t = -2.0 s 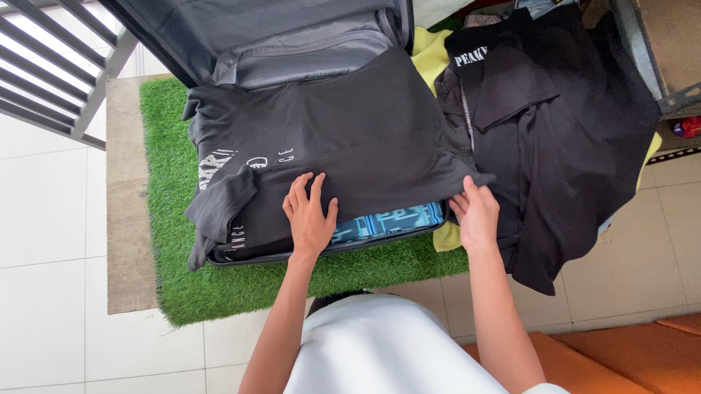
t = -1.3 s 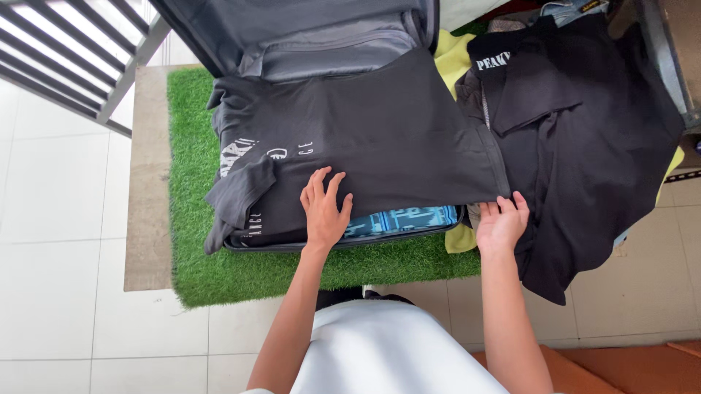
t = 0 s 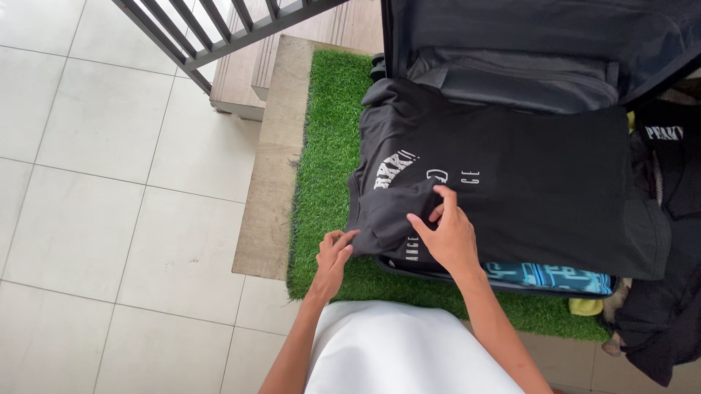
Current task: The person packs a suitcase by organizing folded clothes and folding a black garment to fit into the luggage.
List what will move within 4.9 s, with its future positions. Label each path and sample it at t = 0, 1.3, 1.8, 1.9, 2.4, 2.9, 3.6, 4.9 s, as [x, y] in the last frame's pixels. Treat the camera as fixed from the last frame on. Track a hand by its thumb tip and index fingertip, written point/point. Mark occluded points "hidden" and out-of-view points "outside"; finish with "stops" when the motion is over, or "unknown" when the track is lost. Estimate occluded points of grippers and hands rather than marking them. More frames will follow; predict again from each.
black T-shirt with white print: [504, 186] [489, 172] [491, 172] [491, 174] [499, 170] [502, 181] [510, 184] [523, 183]
left hand: [350, 249]/[357, 233] [370, 189]/[360, 167] [346, 137]/[351, 140] [352, 141]/[351, 144] [371, 176]/[358, 160] [539, 207]/[540, 187] [563, 190]/[557, 180] [562, 230]/[553, 230]
right hand: [412, 218]/[436, 193] [419, 168]/[432, 143] [426, 136]/[436, 113] [423, 142]/[432, 116] [494, 191]/[495, 178] [571, 220]/[578, 214] [643, 186]/[651, 171] [636, 218]/[652, 212]

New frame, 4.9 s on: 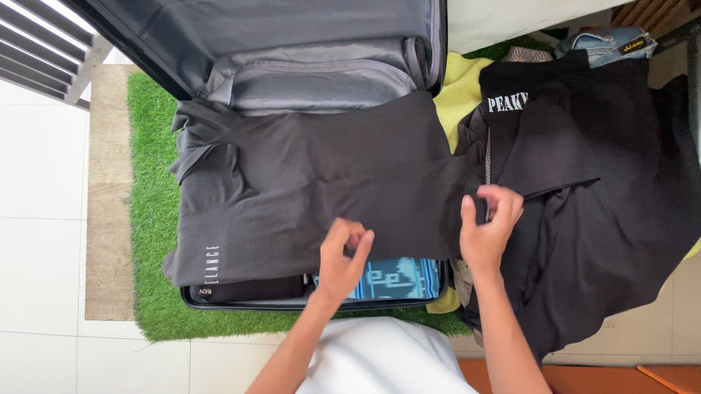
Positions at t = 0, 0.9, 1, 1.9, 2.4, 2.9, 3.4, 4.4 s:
black T-shirt with white print: [326, 188] [325, 194] [323, 196] [327, 196] [326, 216] [296, 229] [303, 231] [262, 243]
left hand: [370, 234]/[363, 235] [338, 262]/[345, 256] [332, 262]/[338, 256] [158, 275]/[170, 252] [175, 296]/[175, 285] [174, 273]/[158, 265] [210, 234]/[205, 216] [149, 288]/[165, 277]
right hand: [466, 203]/[479, 194] [435, 241]/[417, 233] [438, 244]/[424, 233] [500, 257]/[488, 248] [484, 304]/[477, 303] [321, 270]/[314, 262] [230, 217]/[236, 187] [214, 287]/[197, 287]

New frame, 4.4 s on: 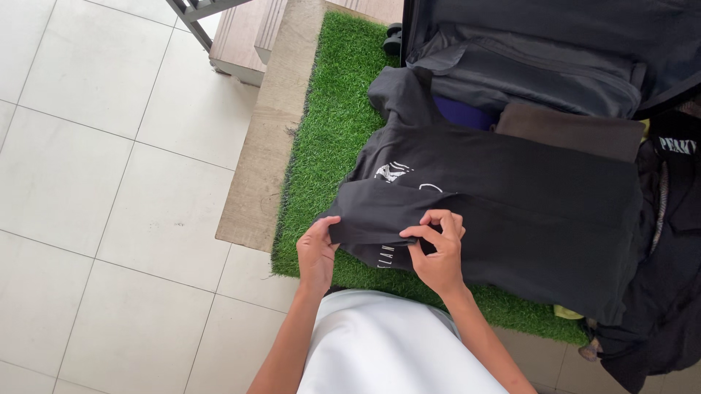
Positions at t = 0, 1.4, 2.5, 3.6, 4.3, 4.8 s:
black T-shirt with white print: [487, 210] [492, 206] [540, 219] [530, 245] [516, 239] [504, 249]
left hand: [323, 224]/[336, 218] [515, 154]/[519, 144] [511, 164]/[514, 156] [581, 251]/[594, 224] [541, 231]/[536, 202] [376, 209]/[395, 198]
right hand: [409, 239]/[402, 235] [609, 193]/[613, 179] [660, 203]/[683, 206] [606, 264]/[627, 240] [617, 255]/[639, 240] [492, 198]/[492, 186]

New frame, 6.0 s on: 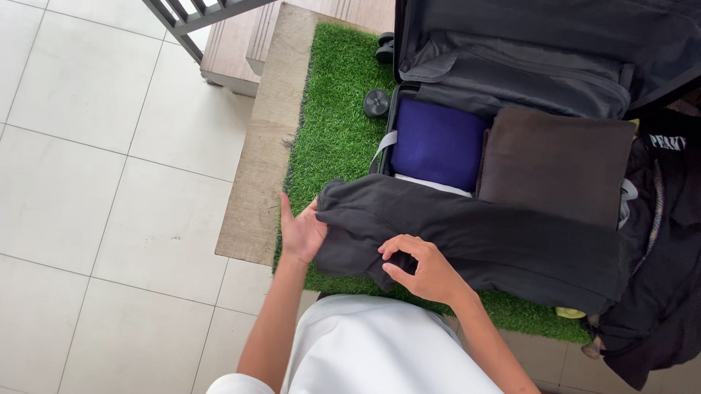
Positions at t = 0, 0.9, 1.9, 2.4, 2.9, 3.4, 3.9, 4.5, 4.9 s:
left hand: [280, 193]/[329, 191] [332, 231]/[333, 213] [332, 255]/[338, 242] [347, 239]/[337, 201] [343, 205]/[343, 190] [345, 216]/[338, 193] [336, 231]/[331, 223] [348, 248]/[349, 254] [336, 247]/[326, 226]
right hand: [385, 267]/[389, 259] [391, 291]/[384, 274] [399, 241]/[402, 247] [405, 214]/[411, 221] [406, 210]/[410, 207] [406, 230]/[425, 199] [406, 253]/[406, 235] [359, 256]/[374, 216] [358, 257]/[374, 216]

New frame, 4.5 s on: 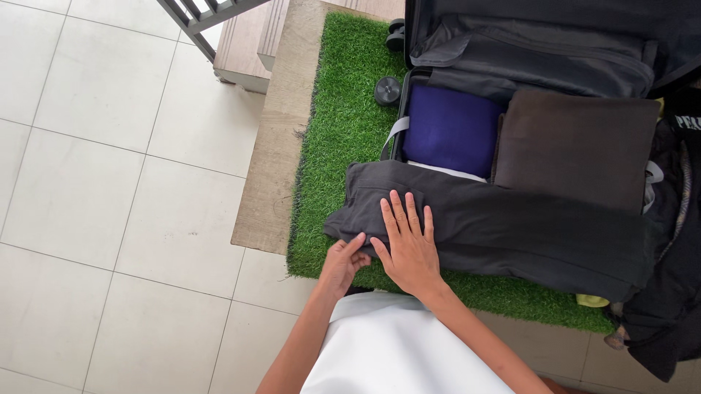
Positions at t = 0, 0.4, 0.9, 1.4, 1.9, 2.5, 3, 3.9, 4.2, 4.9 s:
black T-shirt with white print: [487, 228] [482, 227] [519, 232] [537, 234] [535, 238] [536, 238] [546, 237] [574, 241] [569, 235] [567, 240]
left hand: [361, 234]/[362, 241] [349, 233]/[338, 213] [434, 267]/[435, 248] [444, 238]/[441, 227] [436, 220]/[422, 189] [432, 208]/[408, 190] [470, 210]/[451, 189] [536, 258]/[521, 230] [527, 245]/[506, 215] [526, 282]/[510, 252]
right hand: [372, 239]/[386, 199] [372, 240]/[387, 199] [482, 237]/[487, 197] [483, 227]/[490, 205] [502, 243]/[519, 207] [453, 224]/[485, 189] [472, 224]/[504, 195] [573, 240]/[564, 223] [586, 226]/[576, 217] [581, 227]/[567, 222]

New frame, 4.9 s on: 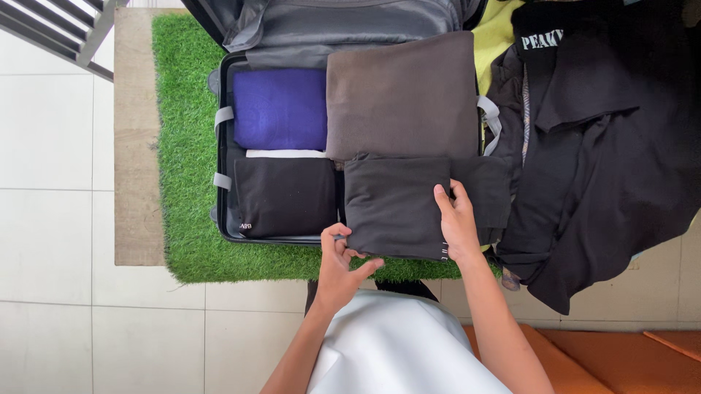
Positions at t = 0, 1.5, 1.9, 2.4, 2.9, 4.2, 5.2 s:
black T-shirt with white print: [419, 206] [418, 210] [420, 211] [421, 211] [437, 209] [429, 229] [407, 207]
left hand: [375, 260]/[351, 233] [348, 248]/[346, 239] [345, 267]/[347, 253] [366, 214]/[348, 194] [413, 216]/[404, 188] [355, 205]/[406, 208] [376, 187]/[360, 166]
right hand: [438, 188]/[433, 184] [436, 192]/[433, 189] [435, 190]/[432, 187] [420, 202]/[446, 173] [420, 218]/[426, 190] [476, 229]/[452, 222] [436, 212]/[451, 184]

